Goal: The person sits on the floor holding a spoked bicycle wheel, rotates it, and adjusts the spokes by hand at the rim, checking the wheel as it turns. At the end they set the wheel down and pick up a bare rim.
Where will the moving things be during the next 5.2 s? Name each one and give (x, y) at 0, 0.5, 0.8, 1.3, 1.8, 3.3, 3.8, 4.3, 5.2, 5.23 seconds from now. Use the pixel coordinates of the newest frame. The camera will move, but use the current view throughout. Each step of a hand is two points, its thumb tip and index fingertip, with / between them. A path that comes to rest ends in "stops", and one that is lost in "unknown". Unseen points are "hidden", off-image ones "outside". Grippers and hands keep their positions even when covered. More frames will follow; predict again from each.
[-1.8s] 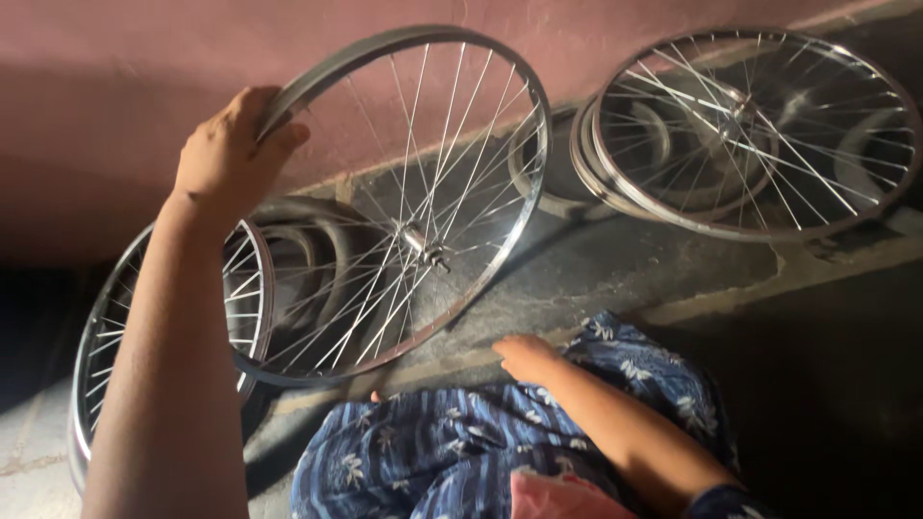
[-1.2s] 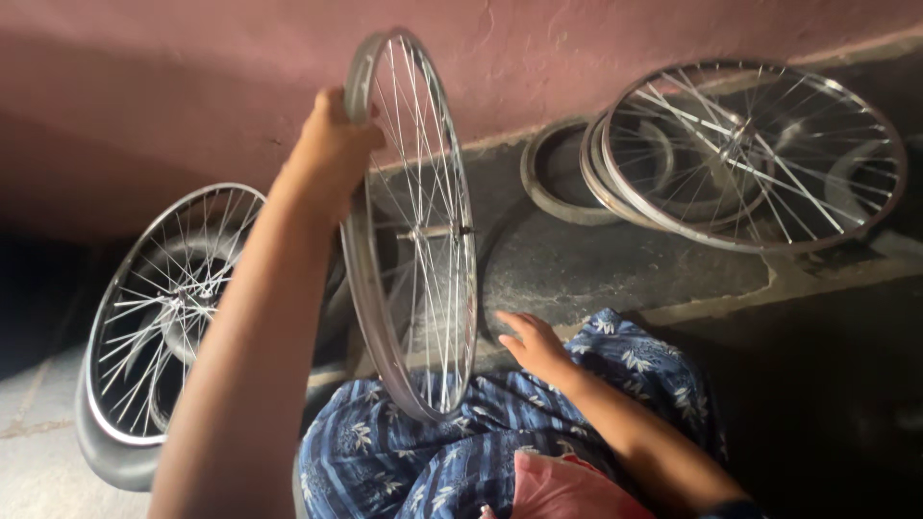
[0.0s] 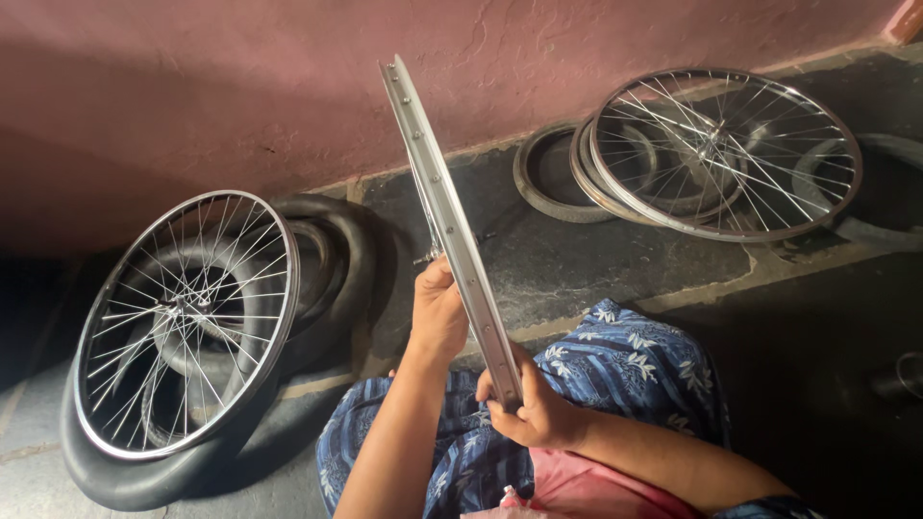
silver spoked bicycle wheel: (451, 239) (441, 243) (442, 243) (443, 245) (439, 242) stops
left hand: (474, 272)/(478, 264) (441, 269)/(438, 259) (450, 247)/(453, 246) (492, 334)/(494, 329) (466, 310)/(463, 297) (488, 296)/(493, 294) (442, 291)/(441, 274) (477, 303)/(482, 296) (452, 268)/(461, 256) (452, 270)/(464, 252)
right hand: (495, 407)/(497, 337) (503, 408)/(503, 345) (505, 409)/(504, 348) (511, 418)/(513, 382) (508, 397)/(519, 349) (518, 402)/(534, 357) (511, 381)/(529, 333) (516, 401)/(529, 352) stops

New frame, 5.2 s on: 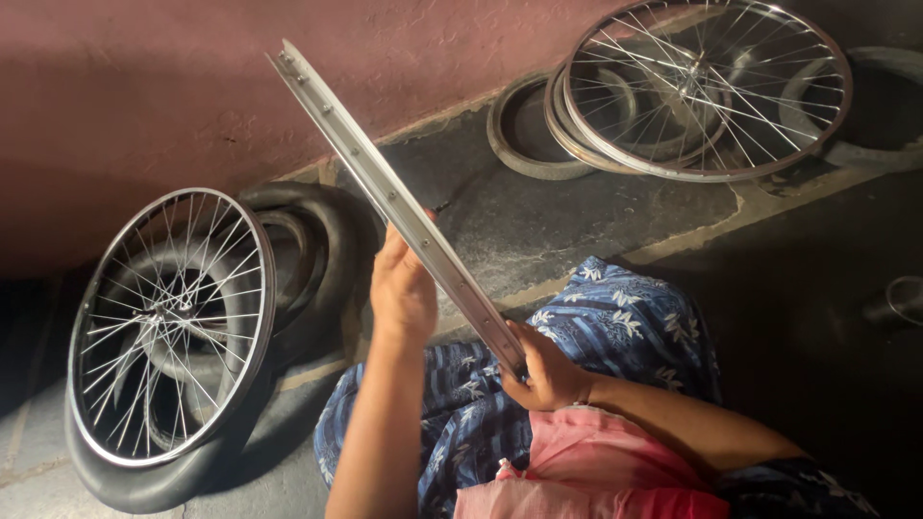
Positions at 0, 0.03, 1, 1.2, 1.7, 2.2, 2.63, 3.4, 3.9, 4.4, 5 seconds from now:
left hand: (424, 246)/(433, 232) (424, 248)/(436, 227) (408, 225)/(428, 213) (456, 283)/(480, 280) (456, 285)/(454, 274) (433, 268)/(441, 258) (442, 251)/(444, 241) (411, 223)/(413, 218) (435, 265)/(439, 252) (454, 285)/(449, 270) (460, 278)/(470, 274)
right hand: (506, 370)/(511, 323) (506, 370)/(512, 324) (506, 380)/(506, 337) (519, 389)/(526, 323) (511, 366)/(521, 322) (510, 369)/(516, 325) (511, 368)/(498, 332) (513, 373)/(501, 338) (494, 387)/(519, 305) (512, 360)/(505, 312) (509, 361)/(511, 318)

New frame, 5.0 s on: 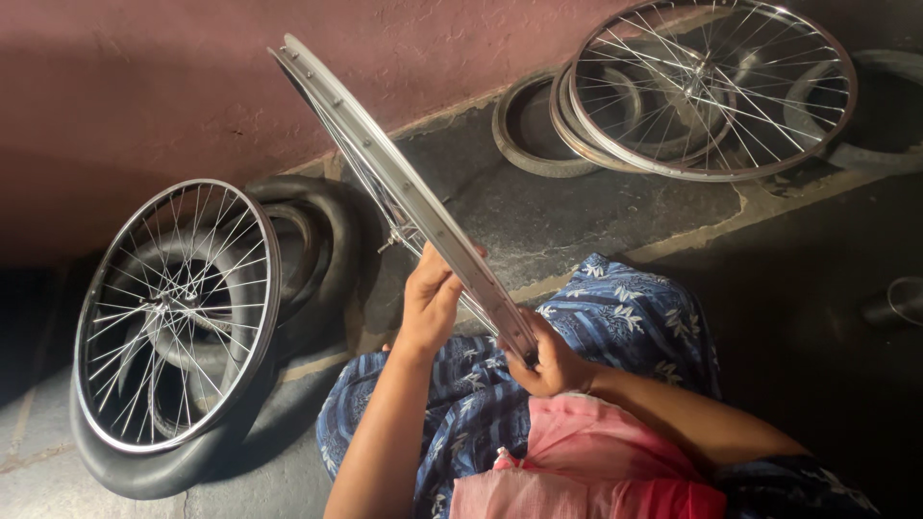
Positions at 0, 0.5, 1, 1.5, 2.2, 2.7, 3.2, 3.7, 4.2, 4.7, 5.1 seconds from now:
left hand: (464, 271)/(473, 267) (478, 282)/(474, 274) (457, 278)/(464, 270) (447, 271)/(448, 258) (464, 284)/(467, 277) (464, 273)/(468, 269) (457, 281)/(456, 270) (463, 283)/(461, 277) (467, 278)/(474, 271) (441, 240)/(444, 234) (427, 238)/(435, 222)
right hand: (510, 356)/(513, 313) (514, 371)/(510, 352) (510, 370)/(513, 306) (500, 352)/(508, 299) (509, 356)/(504, 317) (508, 363)/(501, 345) (507, 368)/(502, 353) (510, 372)/(500, 347) (510, 369)/(502, 343) (509, 367)/(502, 346) (508, 368)/(504, 355)

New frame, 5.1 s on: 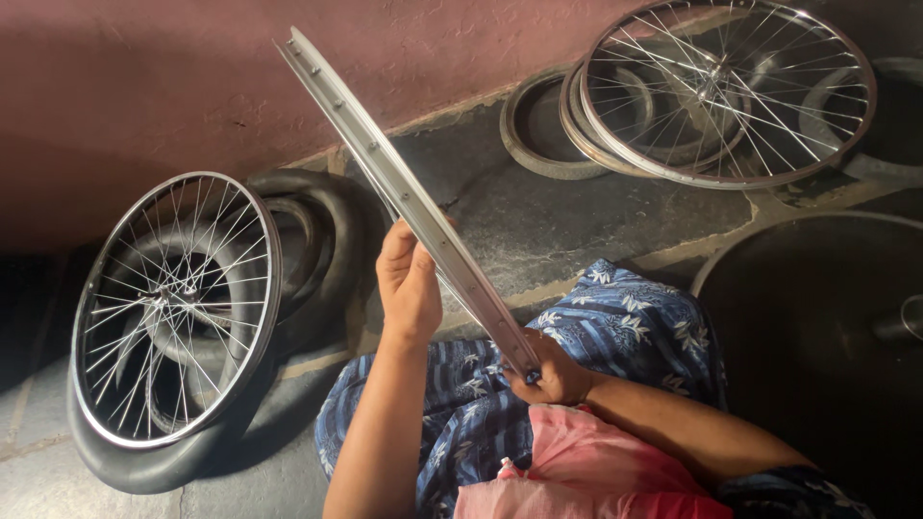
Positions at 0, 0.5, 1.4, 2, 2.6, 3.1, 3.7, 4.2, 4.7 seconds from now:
left hand: (433, 241)/(441, 225) (434, 233)/(450, 224) (478, 287)/(477, 292) (456, 294)/(458, 291) (462, 267)/(472, 264) (441, 244)/(444, 243) (491, 324)/(496, 317) (481, 311)/(478, 299) (451, 289)/(452, 282)
right hand: (510, 373)/(506, 360) (512, 371)/(504, 347) (509, 385)/(533, 314) (510, 369)/(505, 329) (512, 367)/(505, 327) (510, 370)/(503, 333) (503, 379)/(520, 320) (513, 365)/(518, 314) (514, 367)/(506, 328)

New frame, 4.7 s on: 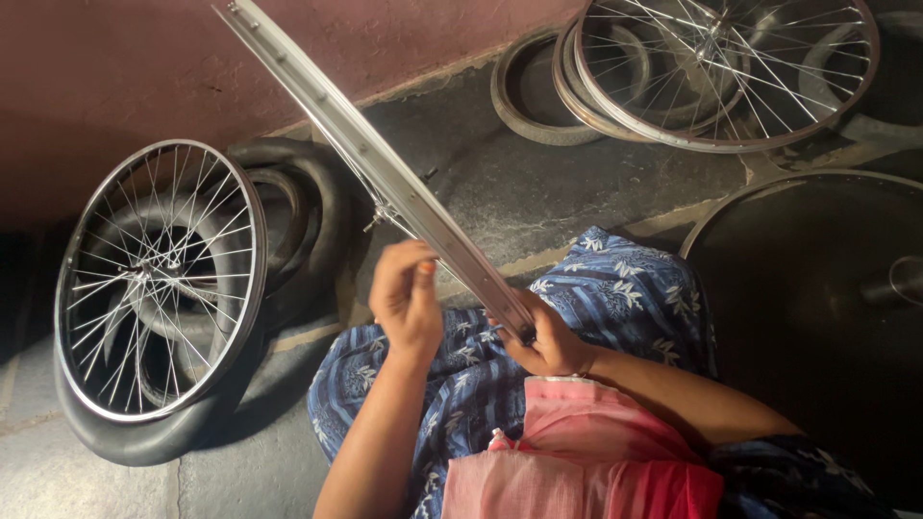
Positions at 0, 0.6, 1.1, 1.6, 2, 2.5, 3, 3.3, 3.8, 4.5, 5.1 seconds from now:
silver spoked bicycle wheel: (388, 185) (392, 188) (389, 189) (389, 186) (385, 183) (396, 186) (403, 196) (404, 192) (405, 193) (391, 185) (385, 190)
left hand: (441, 257)/(442, 251) (474, 262)/(473, 254) (470, 272)/(474, 268) (470, 273)/(475, 267) (468, 269)/(474, 265) (468, 261)/(472, 257) (469, 251)/(474, 249) (461, 245)/(467, 242) (460, 249)/(459, 239) (441, 232)/(441, 222) (442, 244)/(439, 223)
right hand: (506, 336)/(497, 298) (510, 337)/(499, 316) (680, 460)/(694, 376) outside (595, 307)/(599, 307) (611, 281)/(618, 275) outside outside (478, 361)/(486, 325) (495, 328)/(504, 288) (494, 332)/(503, 292)

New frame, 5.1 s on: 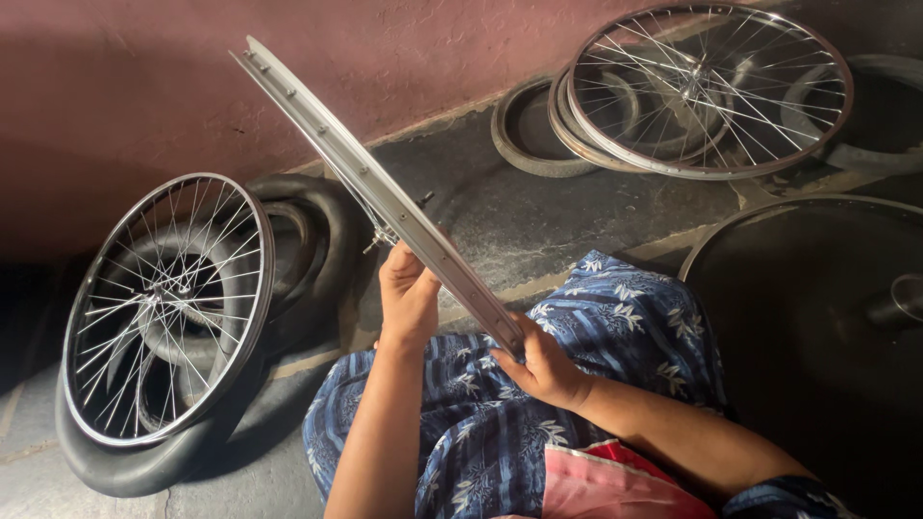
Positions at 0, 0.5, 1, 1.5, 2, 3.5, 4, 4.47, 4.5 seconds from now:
left hand: (441, 261)/(439, 241) (422, 254)/(407, 235) (413, 219)/(414, 214) (443, 248)/(438, 233) (452, 237)/(466, 235) (414, 208)/(419, 202) (406, 208)/(417, 203) (378, 175)/(370, 164) (380, 174)/(371, 164)
right hand: (495, 356)/(503, 313) (496, 353)/(501, 314) (501, 351)/(500, 311) (508, 360)/(506, 341) stops

